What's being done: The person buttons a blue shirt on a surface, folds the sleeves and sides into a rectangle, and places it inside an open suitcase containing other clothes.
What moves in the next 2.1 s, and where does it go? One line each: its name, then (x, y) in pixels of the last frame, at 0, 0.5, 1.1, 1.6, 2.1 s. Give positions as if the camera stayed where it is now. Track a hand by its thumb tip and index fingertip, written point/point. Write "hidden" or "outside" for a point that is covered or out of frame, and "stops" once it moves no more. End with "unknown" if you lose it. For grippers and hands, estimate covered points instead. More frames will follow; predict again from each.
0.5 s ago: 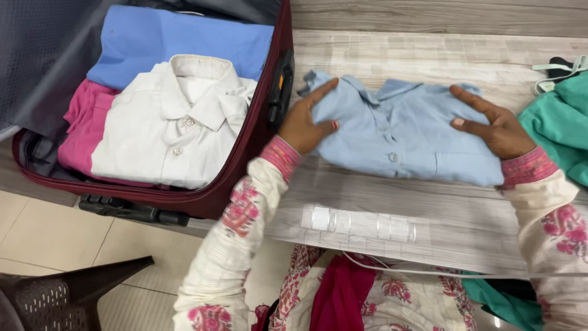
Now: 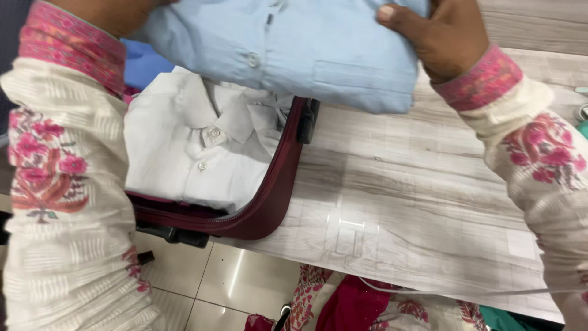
folded light blue shirt: (280, 37) (233, 32) (234, 42) (242, 44) (243, 41)
left hand: (204, 24)/(178, 12) (213, 39)/(197, 6) (223, 55)/(207, 26) (239, 49)/(221, 19) (245, 38)/(226, 9)
right hand: (383, 18)/outside (287, 60)/outside (286, 92)/(252, 40) (288, 81)/(243, 55) (289, 79)/(248, 50)

